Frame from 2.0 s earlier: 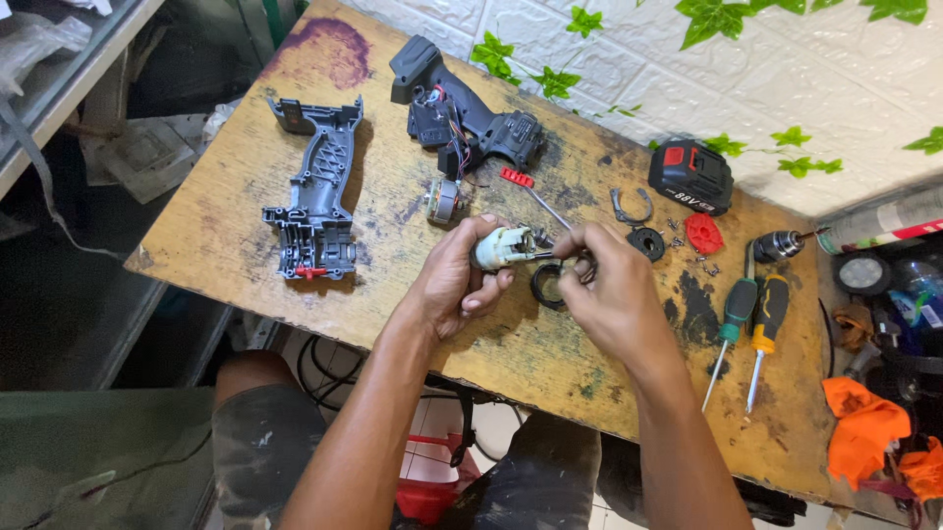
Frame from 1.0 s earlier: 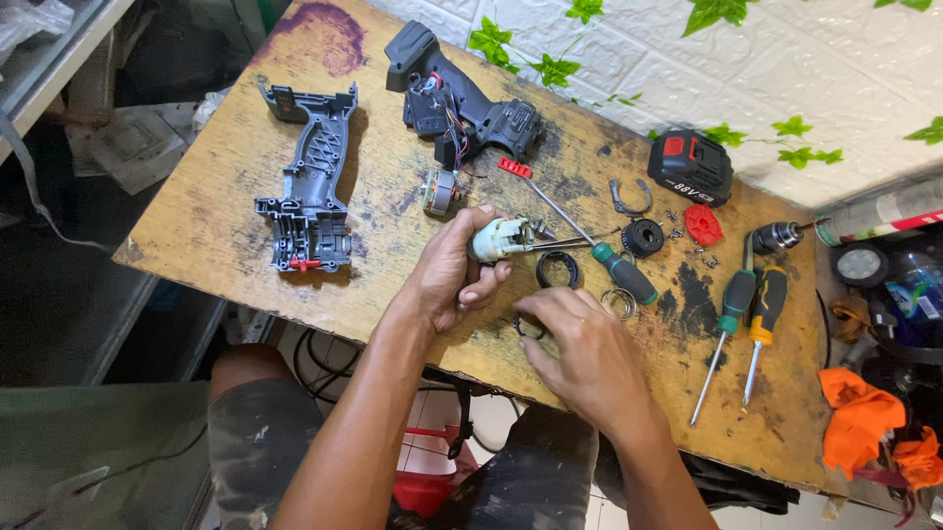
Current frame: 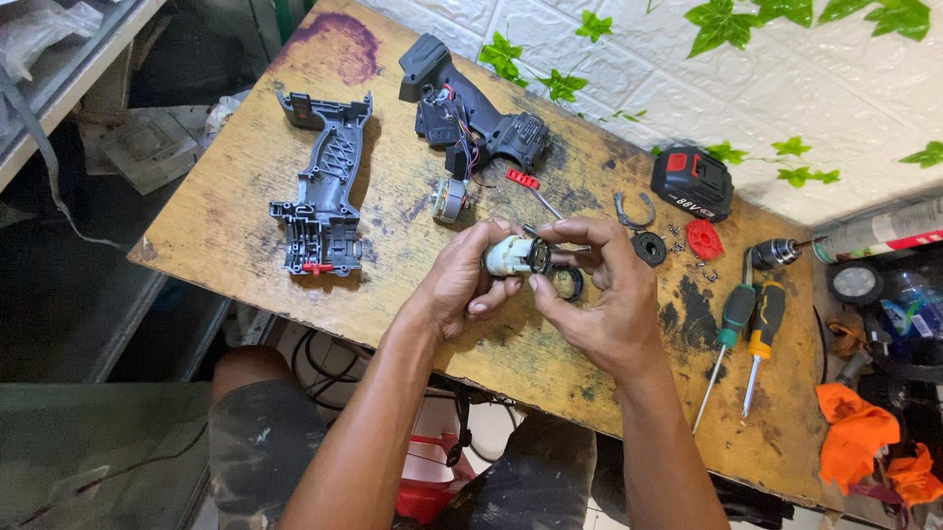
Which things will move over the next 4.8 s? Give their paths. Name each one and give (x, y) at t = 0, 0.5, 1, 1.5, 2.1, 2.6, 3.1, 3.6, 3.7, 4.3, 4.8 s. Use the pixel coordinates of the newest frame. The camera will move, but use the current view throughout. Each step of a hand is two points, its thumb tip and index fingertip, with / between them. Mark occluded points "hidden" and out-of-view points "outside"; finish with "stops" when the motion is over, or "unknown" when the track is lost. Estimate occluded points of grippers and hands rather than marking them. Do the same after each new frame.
pale green gearbox housing: (514, 256) (498, 261) (499, 264) (494, 263) (491, 262) (494, 266) (495, 266) (494, 266) (493, 267) (496, 267) (533, 269)
thin black notched ring: (541, 258) (511, 264) (510, 269) (505, 269) (500, 267) (505, 270) (505, 270) (502, 271) (501, 271) (503, 270) (544, 272)
left hand: (511, 227)/(525, 236) (498, 228)/(516, 236) (501, 230)/(519, 238) (496, 229)/(513, 240) (493, 227)/(509, 239) (496, 229)/(513, 242) (496, 228)/(515, 240) (498, 230)/(511, 239) (495, 231)/(508, 238) (497, 238)/(503, 247) (522, 236)/(534, 242)
right hand: (532, 277)/(559, 228) (501, 287)/(551, 238) (500, 289)/(552, 253) (494, 289)/(559, 253) (498, 287)/(543, 249) (483, 278)/(527, 234) (478, 277)/(516, 241) (481, 282)/(512, 242) (482, 278)/(511, 234) (493, 293)/(507, 228) (539, 292)/(546, 244)

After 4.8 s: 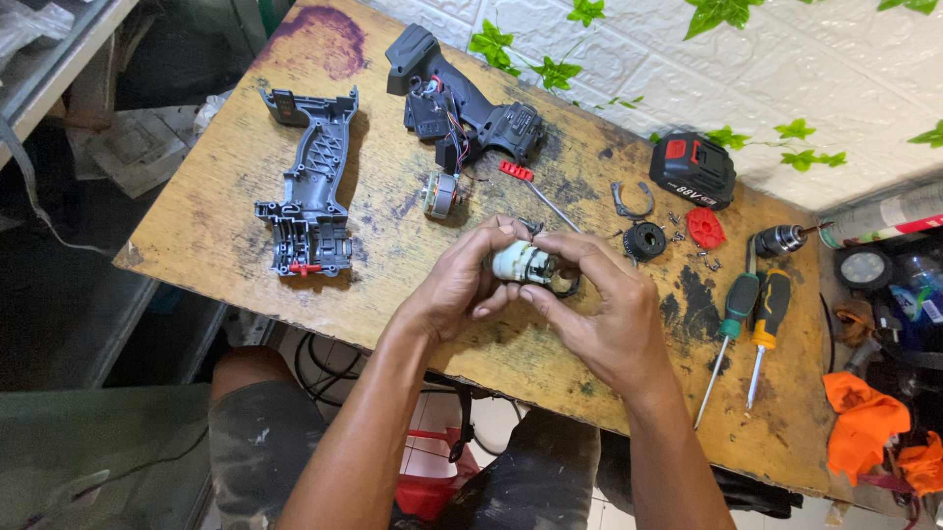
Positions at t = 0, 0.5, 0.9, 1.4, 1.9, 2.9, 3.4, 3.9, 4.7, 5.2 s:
pale green gearbox housing: (523, 264) (532, 265) (533, 268) (532, 269) (535, 273) (511, 270) (510, 273) (495, 269) (484, 267) (489, 264)
thin black notched ring: (535, 266) (535, 265) (533, 268) (531, 269) (532, 273) (505, 269) (502, 271) (489, 266) (485, 260) (490, 256)
left hand: (512, 230)/(525, 235) (522, 232)/(528, 240) (517, 230)/(529, 246) (522, 229)/(535, 248) (522, 236)/(530, 252) (508, 234)/(523, 242) (506, 236)/(518, 246) (498, 229)/(515, 236) (489, 226)/(499, 245) (493, 227)/(503, 246)
right hand: (529, 287)/(535, 237) (537, 286)/(540, 243) (533, 285)/(534, 243) (534, 288)/(532, 246) (525, 289)/(533, 251) (503, 289)/(517, 240) (510, 293)/(513, 245) (474, 298)/(519, 218) (464, 282)/(520, 249) (472, 278)/(520, 244)

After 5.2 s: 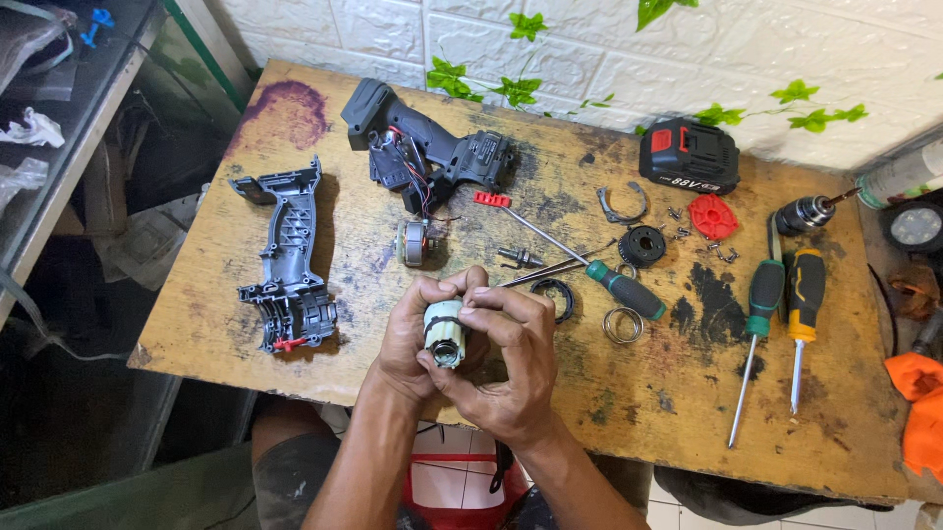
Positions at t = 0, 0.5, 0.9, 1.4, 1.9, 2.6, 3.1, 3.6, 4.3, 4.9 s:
pale green gearbox housing: (445, 333) (447, 332) (448, 331) (458, 289) (481, 267) (484, 267) (470, 273) (459, 291) (478, 291) (453, 284)
thin black notched ring: (445, 324) (445, 323) (447, 322) (453, 287) (481, 268) (483, 268) (466, 272) (453, 288) (472, 290) (444, 283)
left hand: (449, 289)/(463, 306) (453, 290)/(466, 304) (452, 289)/(466, 303) (434, 257)/(464, 259) (446, 249)/(476, 229) (449, 248)/(473, 239) (443, 250)/(471, 246) (443, 263)/(470, 259) (460, 256)/(485, 254) (434, 250)/(464, 257)
right hand: (425, 354)/(465, 313) (422, 353)/(470, 314) (429, 348)/(469, 311) (451, 329)/(493, 266) (487, 302)/(517, 265) (482, 300)/(499, 288) (471, 308)/(504, 297) (484, 319)/(489, 298) (505, 311)/(501, 306) (514, 312)/(519, 305)

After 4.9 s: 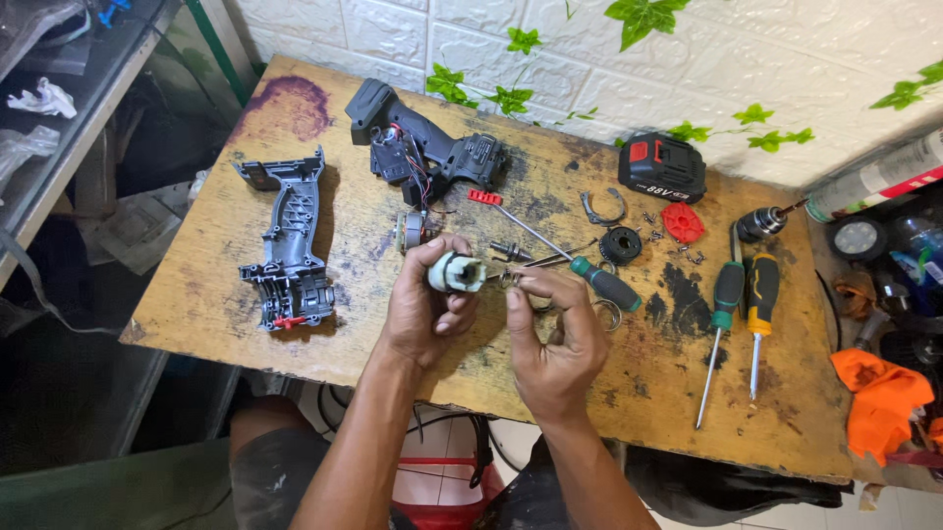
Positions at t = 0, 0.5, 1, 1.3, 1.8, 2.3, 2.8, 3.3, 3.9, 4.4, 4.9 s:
pale green gearbox housing: (457, 272) (439, 285) (450, 298) (455, 304) (453, 303) (459, 307) (455, 300) (445, 290) (445, 294) (451, 296) (453, 296)
thin black notched ring: (448, 271) (436, 276) (447, 287) (452, 294) (451, 295) (455, 299) (452, 293) (442, 282) (441, 286) (447, 288) (449, 288)
metal tweezers: (548, 261) (548, 261) (548, 261) (548, 261) (548, 261) (548, 261) (548, 261) (511, 278) (554, 294) (609, 315) (571, 361)
small thin wire ring: (508, 277) hidden hidden hidden (491, 302) stops
left hand: (441, 239)/(467, 248) (430, 249)/(459, 261) (443, 264)/(469, 267) (451, 267)/(475, 273) (450, 268)/(475, 275) (456, 277)/(477, 276) (449, 269)/(472, 270) (434, 259)/(464, 263) (437, 262)/(462, 264) (448, 270)/(466, 275) (449, 270)/(467, 274)
right hand: (518, 293)/(523, 287) (486, 319)/(488, 305) (438, 327)/(470, 270) (440, 325)/(464, 283) (539, 323)/(555, 294) (587, 317)/(595, 307) (617, 313)/(616, 309) (513, 288)/(513, 283) (527, 291)/(511, 285) (596, 329)/(599, 319) (549, 363)/(558, 325)

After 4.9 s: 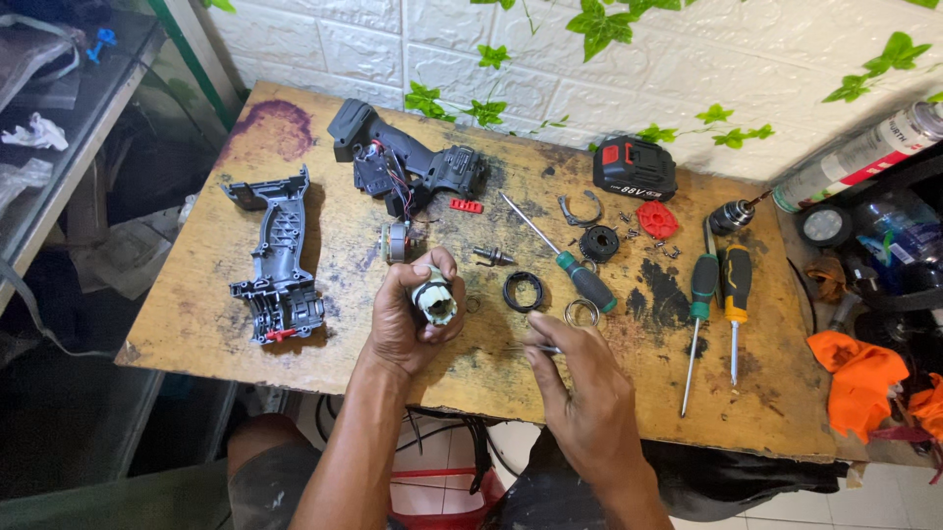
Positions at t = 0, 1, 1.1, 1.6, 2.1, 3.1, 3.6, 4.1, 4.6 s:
thin black notched ring: (430, 291) (432, 289) (433, 289) (434, 291) (431, 290) (432, 288) (449, 284) (438, 283) (435, 280)
metal tweezers: (542, 349) (516, 365) (512, 363) (489, 364) (494, 361) (560, 378) (568, 382) (555, 362) (555, 360)
left hand: (430, 274)/(447, 278) (426, 271)/(449, 275) (426, 271)/(448, 275) (431, 273)/(449, 275) (427, 272)/(446, 276) (432, 270)/(449, 274) (444, 266)/(462, 269) (431, 267)/(451, 265) (424, 260)/(452, 258)
right hand: (528, 356)/(534, 319) (481, 353)/(482, 345) (470, 348)/(475, 339) (455, 340)/(455, 328) (460, 343)/(459, 332) (518, 371)/(531, 365) (503, 377)/(514, 373) (491, 334)/(489, 334) (493, 344)/(494, 342)

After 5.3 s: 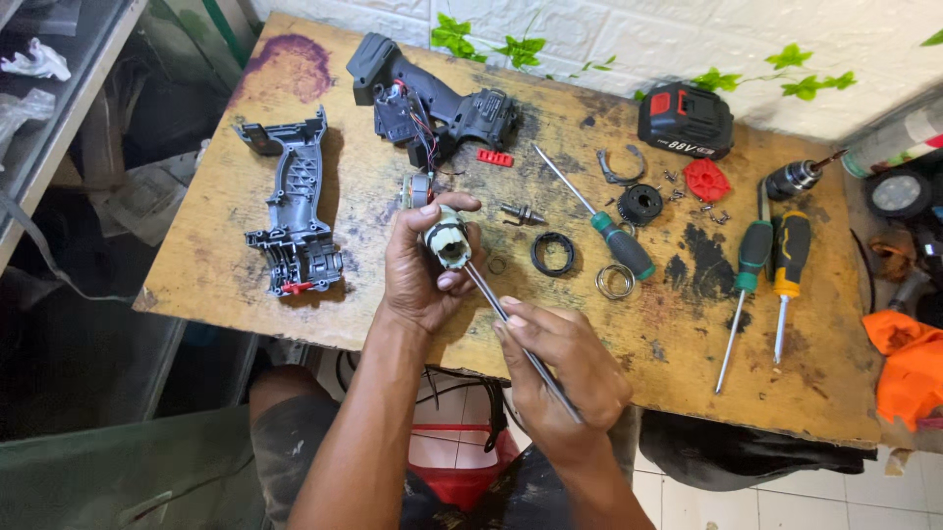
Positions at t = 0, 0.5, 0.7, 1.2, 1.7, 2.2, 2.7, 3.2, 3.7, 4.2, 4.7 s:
pale green gearbox housing: (446, 241) (454, 243) (456, 242) (455, 241) (462, 235) (453, 202) (497, 185) (541, 181) stops
thin black notched ring: (443, 234) (452, 235) (454, 234) (453, 233) (462, 229) (451, 195) (494, 176) (543, 175) (547, 183) (554, 185) (546, 179)
metal tweezers: (520, 340) (495, 318) (501, 319) (527, 336) (577, 338) (552, 325) (591, 317) (608, 311) (542, 270) (531, 276) (539, 252)
left hand: (437, 210)/(474, 206) (449, 218)/(483, 207) (450, 216)/(483, 206) (445, 212)/(480, 201) (451, 212)/(473, 203) (431, 165)/(465, 160) (489, 142)/(511, 169) (542, 131)/(561, 163) (546, 138)/(568, 171) (544, 136)/(579, 169) (537, 136)/(552, 158)
right hand: (497, 326)/(507, 327) (469, 292)/(472, 285) (474, 295)/(476, 288) (502, 320)/(509, 316) (557, 326)/(567, 323) (527, 307)/(542, 314) (578, 303)/(596, 308) (599, 288)/(609, 299) (524, 243)/(528, 247) (518, 254)/(518, 257) (525, 224)/(524, 227)

